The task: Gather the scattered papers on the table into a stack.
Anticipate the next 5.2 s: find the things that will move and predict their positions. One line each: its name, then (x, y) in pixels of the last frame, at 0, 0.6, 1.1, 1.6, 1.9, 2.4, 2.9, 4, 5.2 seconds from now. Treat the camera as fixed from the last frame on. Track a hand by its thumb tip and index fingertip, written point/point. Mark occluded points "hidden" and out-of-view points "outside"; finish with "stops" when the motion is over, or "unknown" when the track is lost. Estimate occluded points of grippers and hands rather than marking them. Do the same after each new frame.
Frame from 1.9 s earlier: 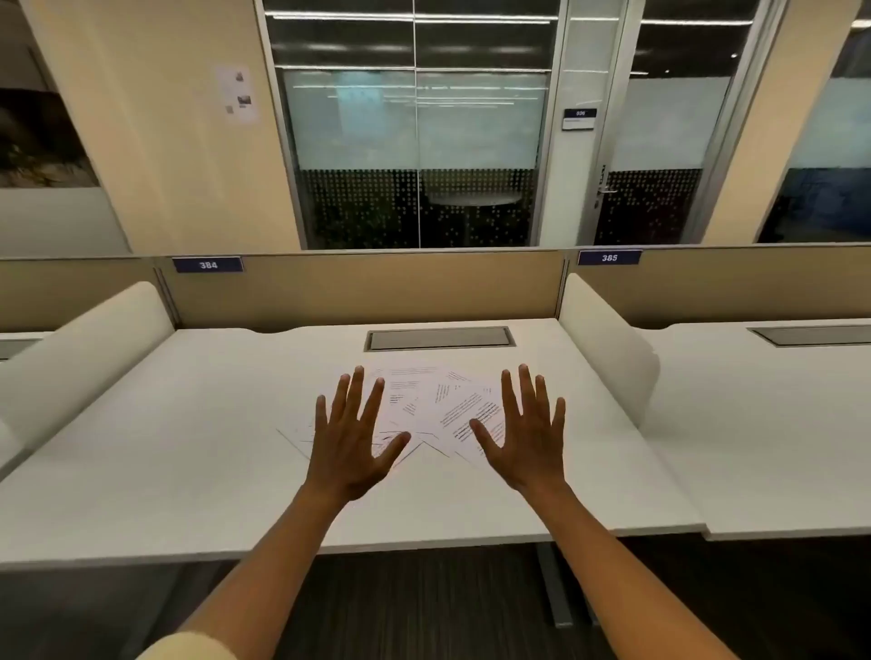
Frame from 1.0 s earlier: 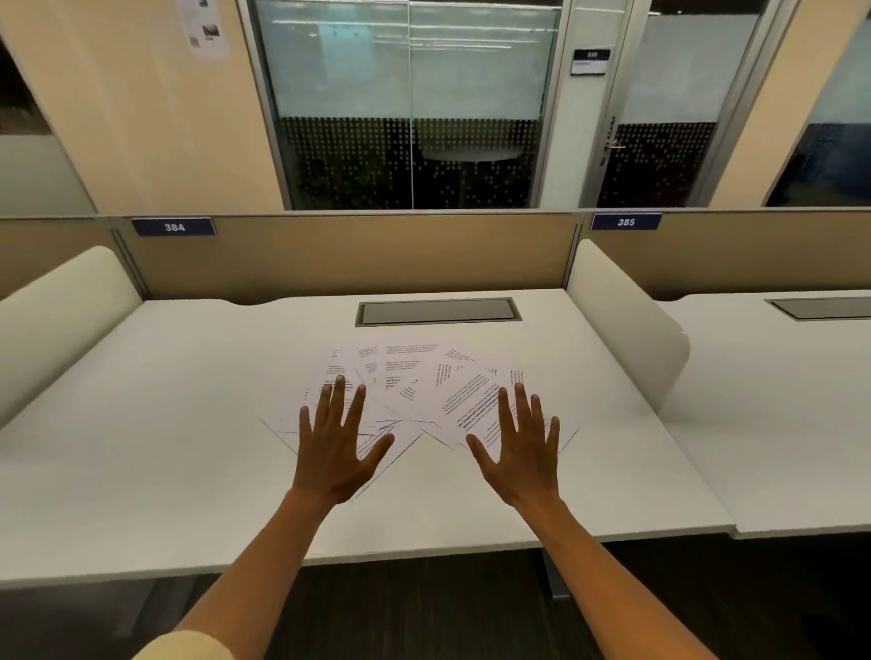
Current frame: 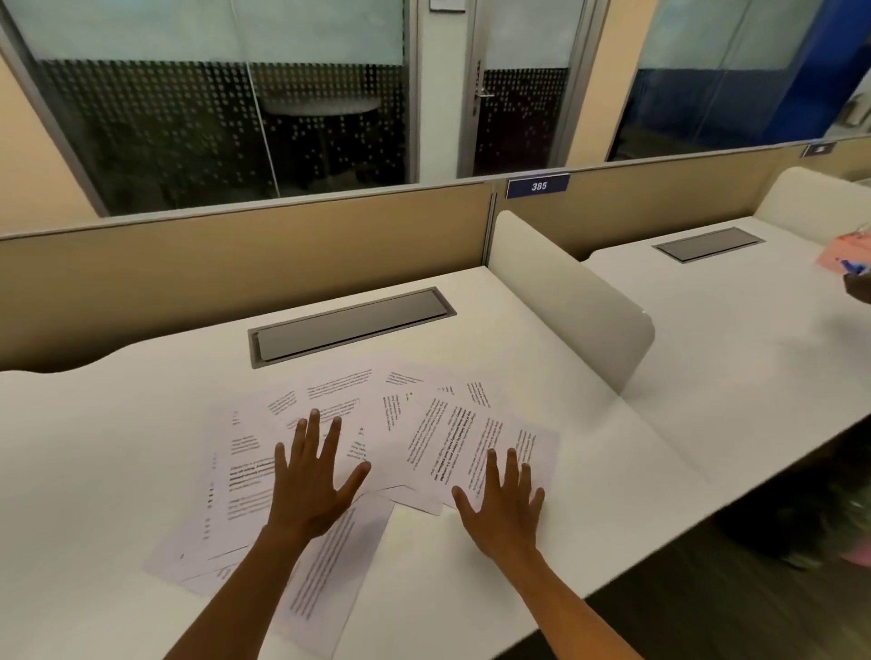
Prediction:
printed white paper sheets: (367, 463) (382, 458) (363, 446) (361, 450) (367, 450) (367, 447) (377, 443) (383, 444) (384, 440)
left hand: (365, 462)/(331, 414) (402, 433)/(371, 405) (380, 416)/(352, 393) (369, 417)/(341, 395) (375, 409)/(346, 391) (386, 416)/(356, 391) (397, 415)/(366, 387) (408, 409)/(373, 380) (425, 399)/(388, 380)
right hand: (457, 488)/(495, 448) (461, 463)/(486, 434) (443, 429)/(447, 410) (457, 409)/(473, 394) (440, 429)/(485, 423) (418, 441)/(458, 411) stops

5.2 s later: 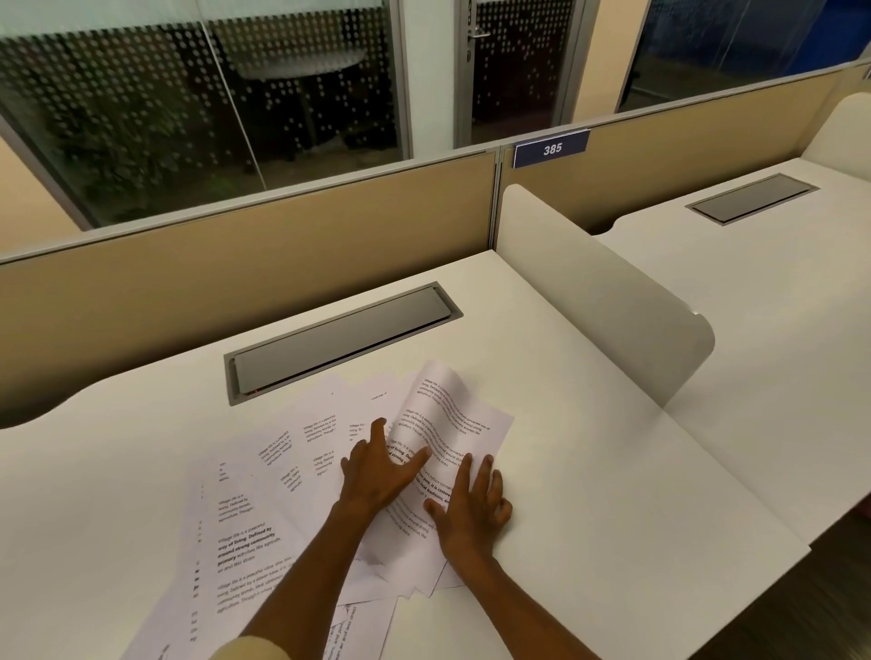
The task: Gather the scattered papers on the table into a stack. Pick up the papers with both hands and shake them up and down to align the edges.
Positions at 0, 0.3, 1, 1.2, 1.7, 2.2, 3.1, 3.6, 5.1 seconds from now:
printed white paper sheets: (388, 487) (397, 491) (391, 493) (387, 490) (403, 484) (414, 470) (381, 446) (400, 482) (384, 512)
left hand: (431, 450)/(385, 420) (432, 481)/(381, 418) (419, 493)/(366, 437) (420, 493)/(365, 433) (419, 485)/(358, 429) (378, 448)/(357, 443) (359, 443)/(339, 427) (360, 457)/(351, 444) (360, 517)/(333, 500)
right hand: (426, 496)/(473, 452) (437, 473)/(483, 433) (445, 439)/(499, 387) (439, 432)/(491, 385) (443, 441)/(479, 396) (444, 424)/(457, 404) (416, 425)/(435, 404) (443, 453)/(444, 446) (429, 482)/(441, 469)

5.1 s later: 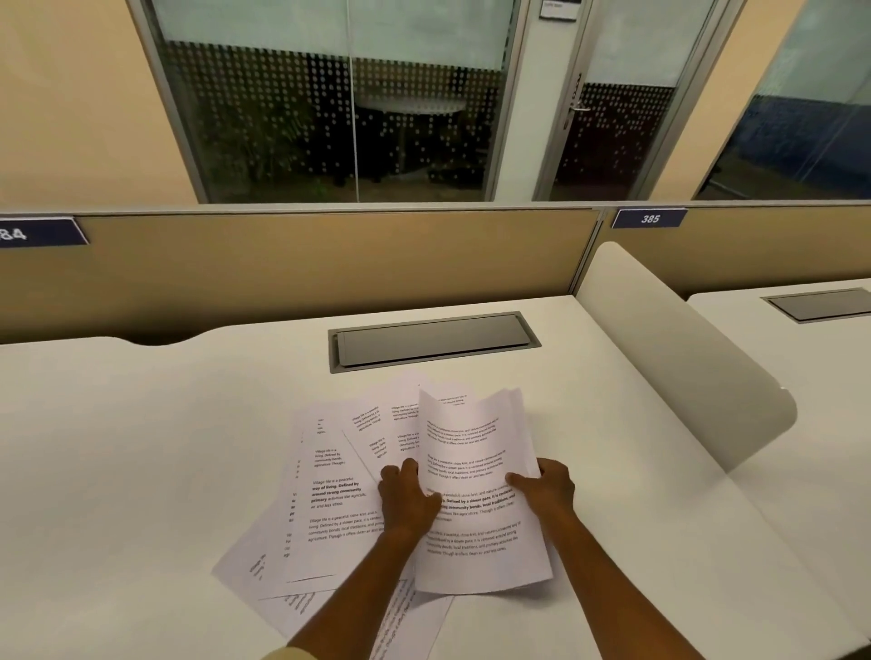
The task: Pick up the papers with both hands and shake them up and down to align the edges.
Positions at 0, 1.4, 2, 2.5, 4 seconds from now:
printed white paper sheets: (463, 493) (450, 477) (453, 476) (433, 467) (397, 487)
left hand: (442, 491)/(418, 471) (427, 466)/(394, 456) (428, 474)/(400, 459) (358, 455)/(359, 470) (336, 483)/(295, 496)
right hand: (509, 476)/(518, 469) (476, 452)/(488, 439) (488, 454)/(491, 441) (470, 433)/(471, 425) (428, 490)/(433, 476)

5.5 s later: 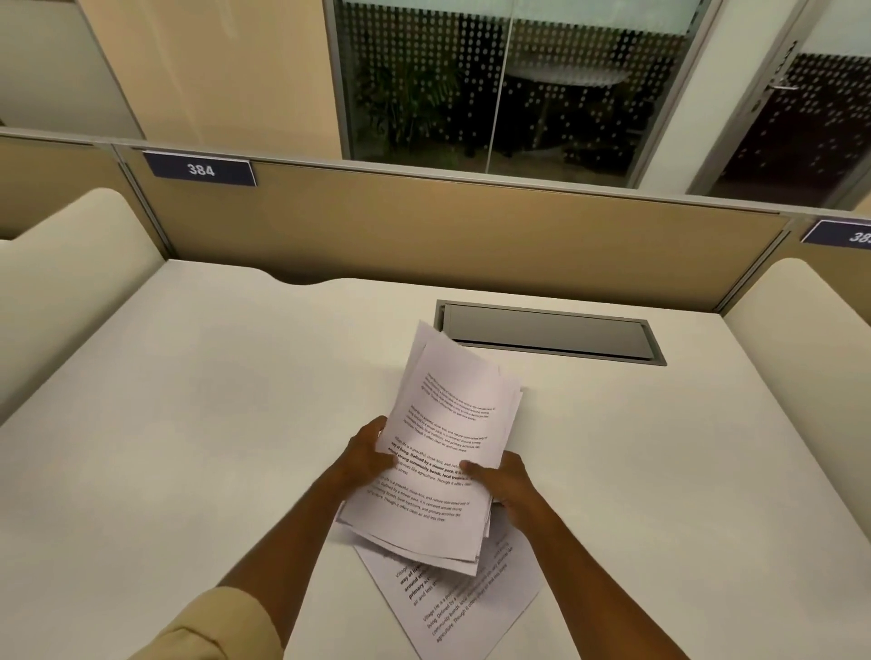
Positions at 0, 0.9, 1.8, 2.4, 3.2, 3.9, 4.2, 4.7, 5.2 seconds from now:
printed white paper sheets: (435, 453) (447, 453) (427, 496) (426, 490) (433, 477) (493, 368) (503, 372) (489, 410) (495, 402)
left hand: (399, 457)/(399, 432) (410, 465)/(399, 444) (390, 505)/(367, 492) (389, 486)/(362, 453) (386, 475)/(379, 456) (442, 374)/(438, 359) (453, 370)/(450, 360) (436, 362)/(454, 368) (477, 358)/(457, 350)
right hand: (458, 466)/(468, 456) (482, 443)/(492, 423) (458, 469)/(459, 451) (469, 476)/(470, 456) (474, 472)/(476, 452) (535, 384)/(554, 367) (542, 394)/(566, 374) (561, 379)/(561, 364) (547, 357)/(571, 340)

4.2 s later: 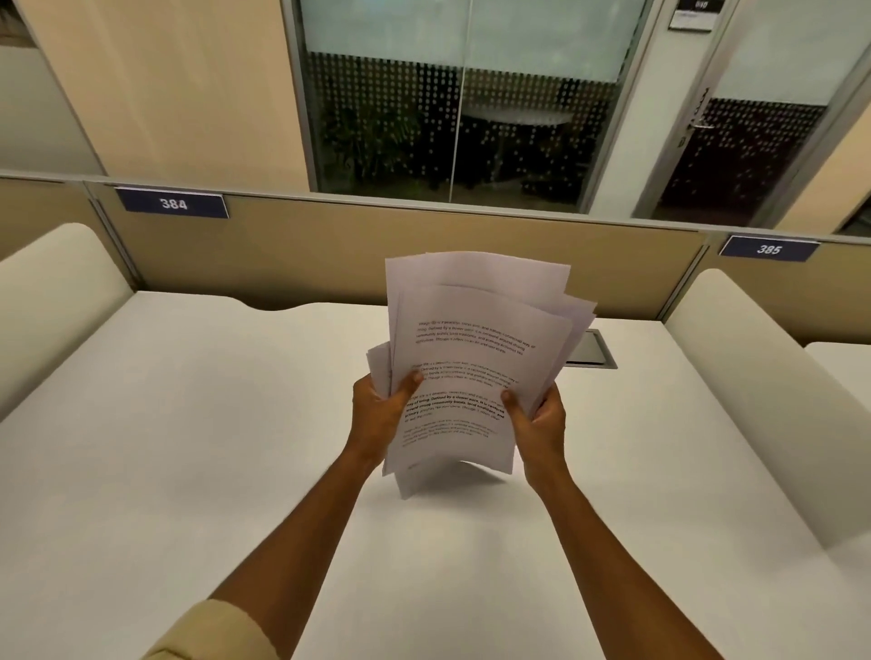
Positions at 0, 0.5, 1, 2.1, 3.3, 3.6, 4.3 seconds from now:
printed white paper sheets: (465, 374) (454, 407) (460, 401) (465, 410) (453, 399) (448, 407) (447, 405)
left hand: (421, 373)/(417, 365) (404, 364)/(421, 371) (442, 361)/(424, 356) (398, 335)/(415, 369) (431, 383)/(412, 360) (424, 411)/(415, 393) (423, 412)/(411, 400)
right hand: (502, 392)/(522, 374) (515, 375)/(517, 364) (503, 358)/(524, 342) (541, 338)/(530, 352) (480, 388)/(503, 366) (473, 413)/(497, 388) (472, 426)/(494, 399)

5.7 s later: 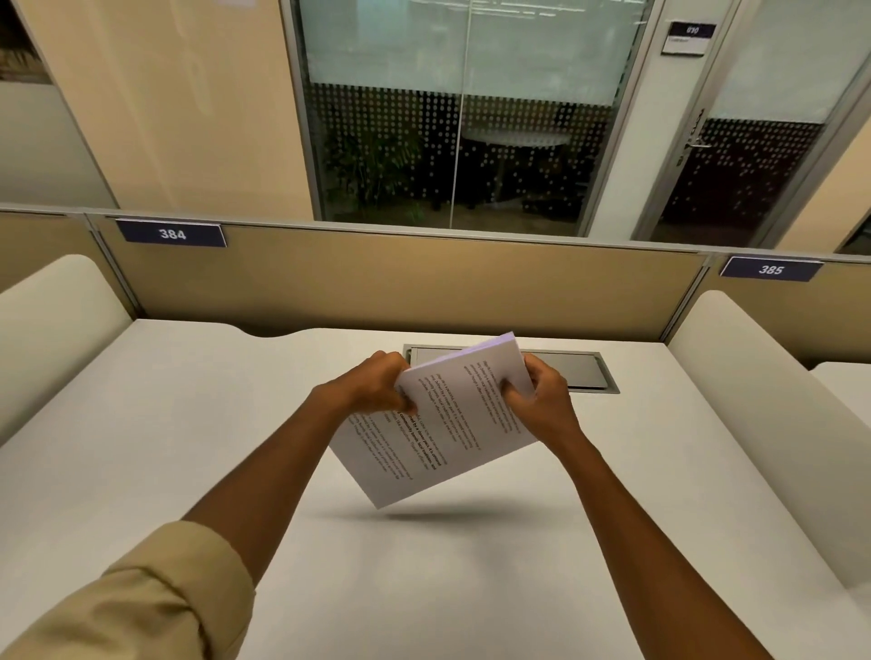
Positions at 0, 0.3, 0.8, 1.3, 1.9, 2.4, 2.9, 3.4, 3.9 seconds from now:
printed white paper sheets: (435, 422) (435, 430) (434, 445) (427, 448) (428, 442) (428, 444) (435, 426) (453, 404) (458, 399)
left hand: (413, 408)/(418, 395) (387, 426)/(389, 415) (364, 435)/(370, 433) (357, 445)/(359, 437) (360, 455)/(359, 439) (358, 463)/(357, 444) (371, 401)/(377, 390) (402, 365)/(417, 358) (391, 385)/(380, 375)
right hand: (499, 382)/(500, 368) (505, 396)/(506, 386) (509, 425)/(509, 409) (499, 451)/(507, 434) (500, 461)/(508, 441) (499, 467)/(507, 449) (508, 431)/(546, 402) (482, 370)/(486, 361) (503, 372)/(502, 368)

